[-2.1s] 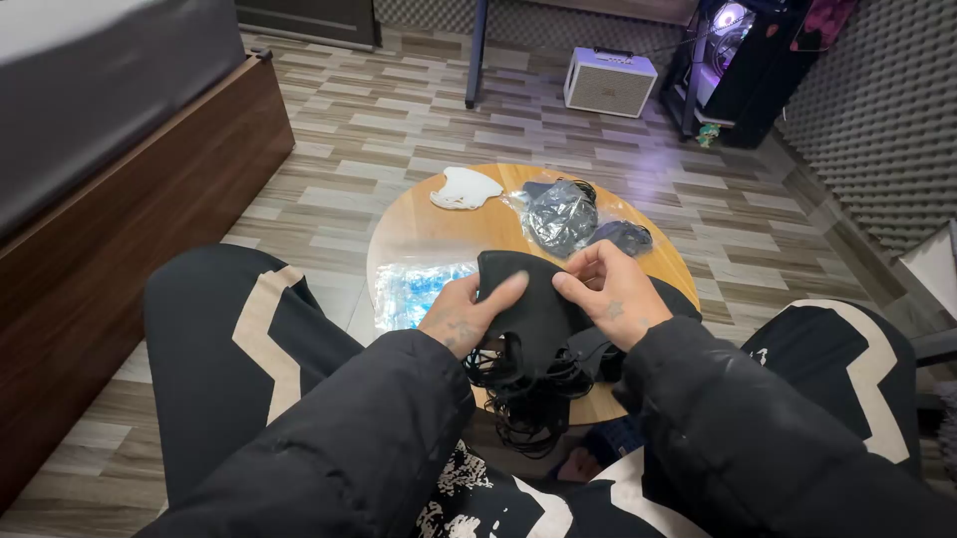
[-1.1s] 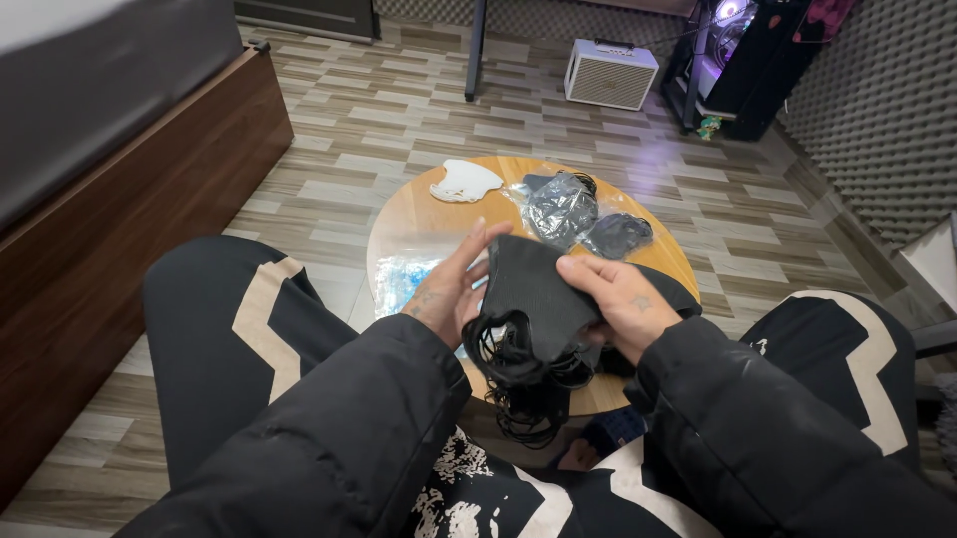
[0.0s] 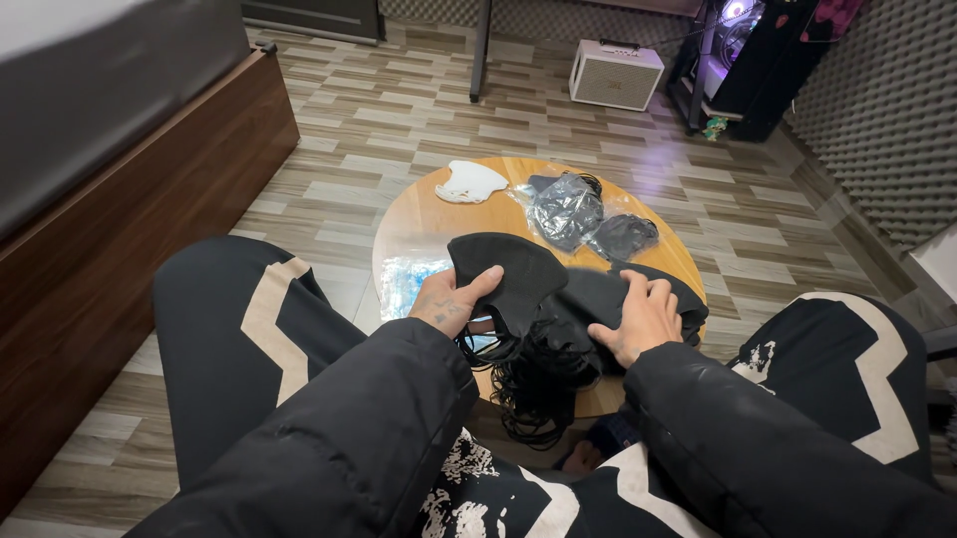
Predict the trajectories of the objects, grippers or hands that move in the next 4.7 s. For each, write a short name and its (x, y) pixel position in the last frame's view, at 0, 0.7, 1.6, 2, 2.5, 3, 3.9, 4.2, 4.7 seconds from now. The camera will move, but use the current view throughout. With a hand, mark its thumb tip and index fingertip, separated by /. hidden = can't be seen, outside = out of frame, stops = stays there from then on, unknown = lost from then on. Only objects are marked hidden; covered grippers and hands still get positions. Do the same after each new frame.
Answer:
stack of black face masks: (508, 276) (488, 267) (538, 297) (544, 307) (541, 315) (554, 300) (505, 268) (502, 269) (525, 271)
left hand: (507, 267)/(497, 273) (490, 258)/(478, 267) (548, 291)/(538, 305) (539, 279)/(536, 299) (511, 245)/(524, 247) (553, 290)/(543, 303) (509, 262)/(495, 277) (505, 263)/(494, 277) (521, 284)/(512, 287)
right hand: (590, 330)/(626, 278) (643, 282)/(642, 279) (568, 279)/(581, 283) (560, 273)/(560, 278) (561, 281)/(546, 296) (565, 259)/(557, 272) (592, 328)/(616, 297) (612, 294)/(621, 289) (577, 292)/(577, 284)

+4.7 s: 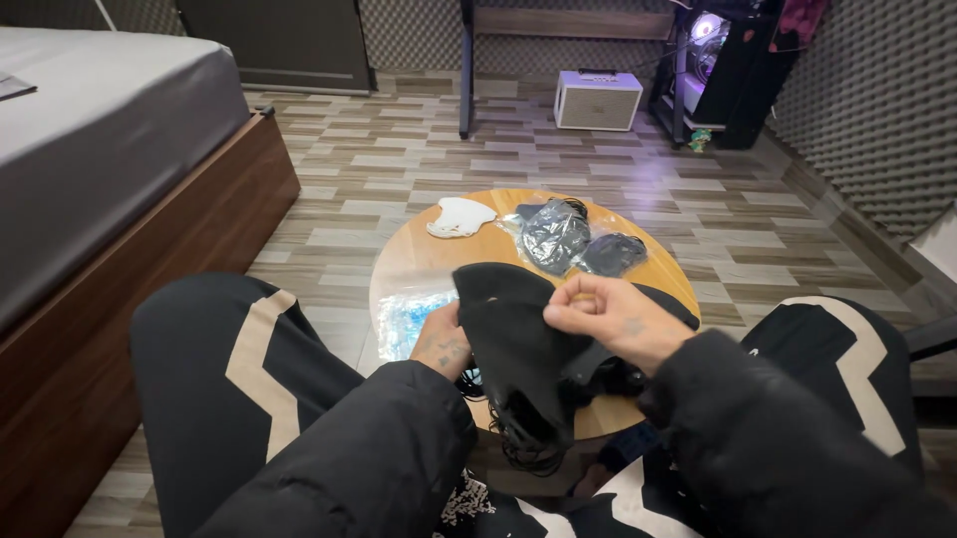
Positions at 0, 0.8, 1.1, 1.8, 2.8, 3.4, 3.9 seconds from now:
stack of black face masks: (505, 299) (529, 329) (532, 330) (533, 341) (579, 320) stops
clear plastic bag: (410, 320) (410, 320) (410, 320) (410, 320) (410, 320) (440, 326) (448, 310)
left hand: (501, 312)/(496, 315) (536, 296)/(532, 309) (524, 281)/(516, 295) (519, 313)/(509, 299) (418, 345)/(364, 348) (403, 344)/(378, 341) (413, 297)/(403, 297)
right hand: (555, 315)/(556, 307) (554, 301)/(567, 291) (543, 297)/(545, 309) (544, 302)/(546, 298) (567, 310)/(593, 314) (577, 312)/(595, 317) (577, 302)/(586, 315)

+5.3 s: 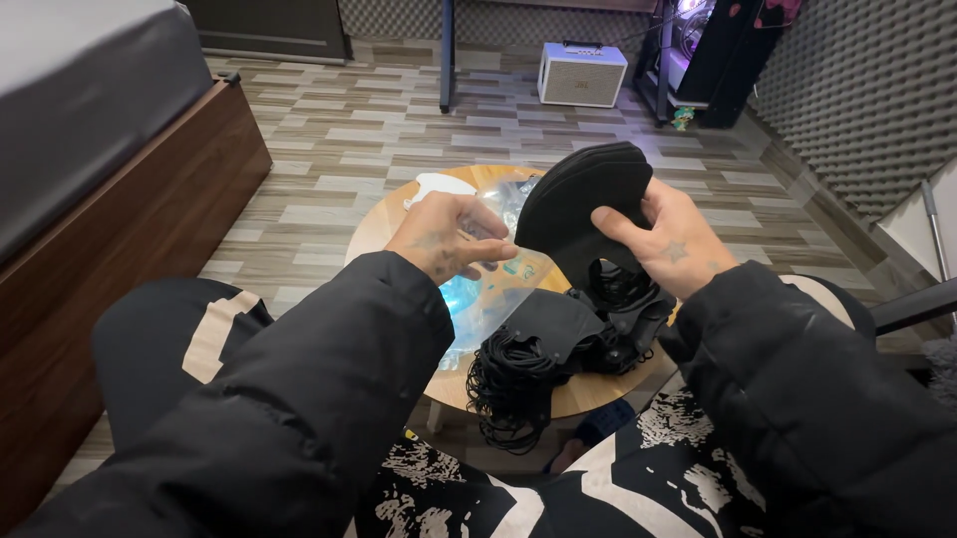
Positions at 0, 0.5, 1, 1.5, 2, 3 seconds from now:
stack of black face masks: (586, 212) (579, 223) (545, 270) (557, 268) (528, 273) (548, 239)
clear plastic bag: (493, 276) (497, 280) (509, 283) (533, 269) (525, 278) (542, 220)
left hand: (520, 255)/(504, 233) (520, 271)/(505, 236) (528, 275)/(522, 212) (483, 221)/(455, 212) (522, 277)/(505, 274) (541, 220)/(513, 230)
right hand: (592, 209)/(592, 186) (581, 219)/(575, 199) (554, 261)/(553, 251) (590, 260)/(588, 267) (555, 260)/(558, 273) (571, 276)/(576, 284)

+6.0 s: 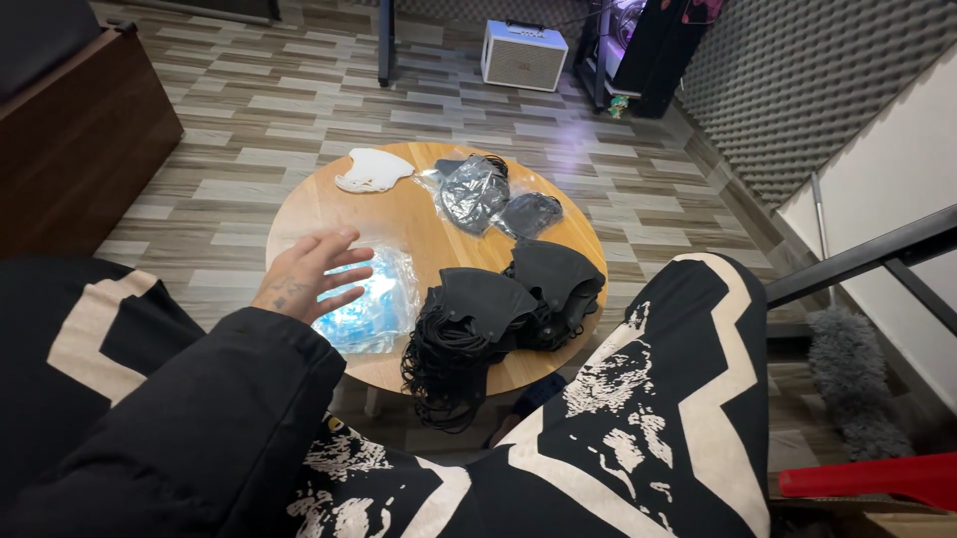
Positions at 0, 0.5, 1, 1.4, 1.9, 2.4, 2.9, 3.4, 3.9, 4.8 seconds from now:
stack of black face masks: hidden hidden hidden (487, 287) (507, 283) (434, 290) (398, 284) (398, 283) (389, 270) (437, 303)
left hand: (354, 231)/(354, 236) (366, 241)/(365, 248) (386, 283)/(381, 282) (388, 290)/(387, 290) (402, 289)/(398, 288) (451, 278)/(439, 284) (403, 273)/(387, 282) (402, 271)/(387, 277) (410, 269)/(399, 279) (449, 249)/(447, 293)

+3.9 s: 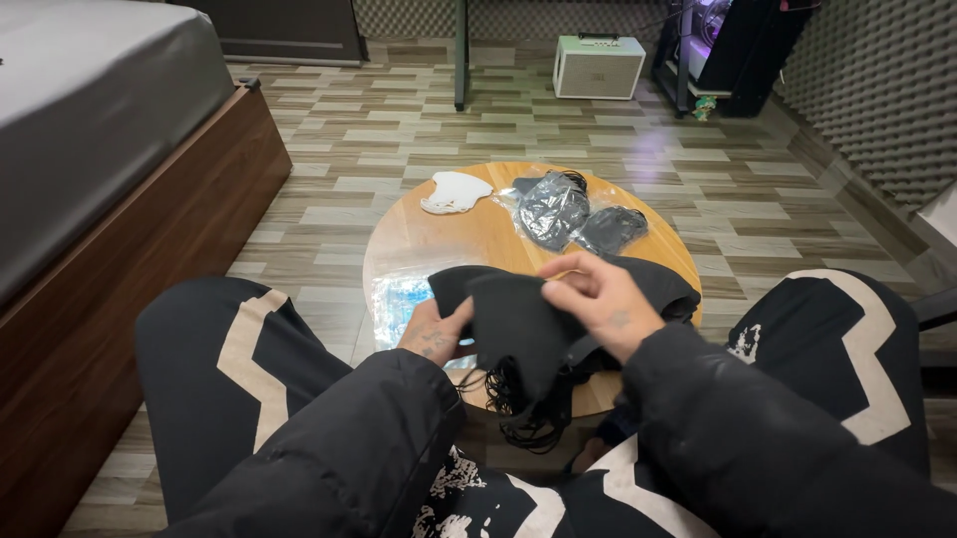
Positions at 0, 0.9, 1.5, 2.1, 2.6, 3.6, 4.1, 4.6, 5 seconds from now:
stack of black face masks: (467, 294) (514, 329) (518, 324) (487, 304) (488, 304) (483, 299) (504, 313) (512, 317) (519, 320)
left hand: (487, 294)/(476, 302) (528, 278)/(524, 319) (474, 267)/(491, 265) (493, 295)/(488, 304) (491, 297)/(486, 303) (487, 289)/(478, 295) (522, 295)/(517, 300) (501, 280)/(503, 300) (473, 269)/(480, 264)
right hand: (546, 290)/(542, 269) (531, 294)/(530, 294) (537, 287)/(528, 296) (566, 318)/(581, 289) (575, 329)/(597, 295) (574, 279)/(568, 269) (523, 290)/(533, 283) (529, 281)/(531, 287) (541, 285)/(535, 306)

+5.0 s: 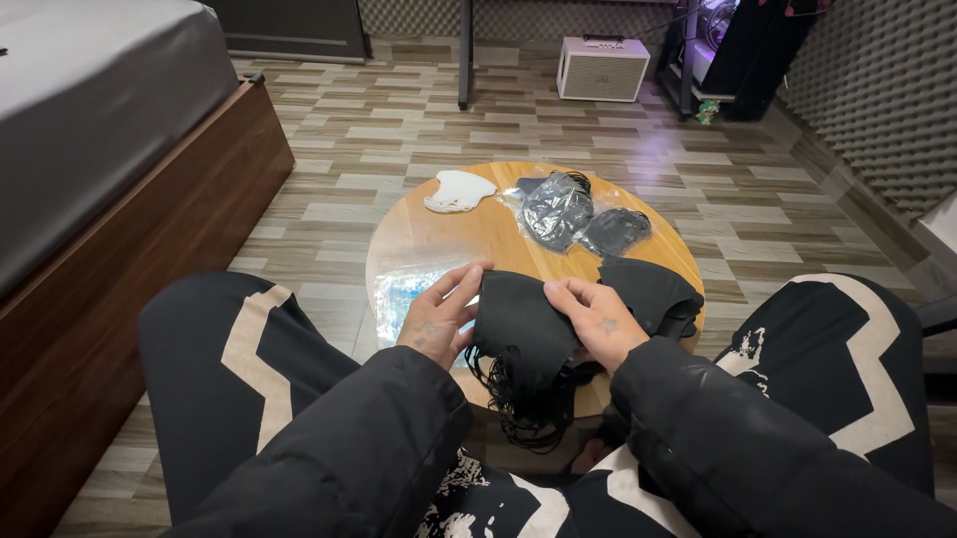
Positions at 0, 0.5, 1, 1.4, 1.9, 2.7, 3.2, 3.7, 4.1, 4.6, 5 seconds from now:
stack of black face masks: (523, 321) (526, 319) (494, 300) (497, 301) (498, 300) (515, 311) (522, 316) (529, 318) (528, 318) (529, 318) (499, 297)
left hand: (479, 269)/(485, 265) (490, 266)/(507, 275) (495, 286)/(488, 298) (494, 287)/(489, 295) (491, 291)/(488, 297) (513, 289)/(508, 293) (503, 281)/(510, 291) (479, 262)/(493, 267) (484, 265)/(498, 260) (521, 305)/(524, 319) (493, 289)/(491, 299)
right hand: (546, 287)/(539, 308) (544, 279)/(540, 301) (567, 307)/(579, 291) (570, 336)/(595, 297) (599, 309)/(601, 299) (533, 286)/(537, 275) (538, 281)/(547, 271) (543, 275)/(537, 290) (536, 278)/(527, 291) (553, 261)/(545, 282) (566, 329)/(584, 296)

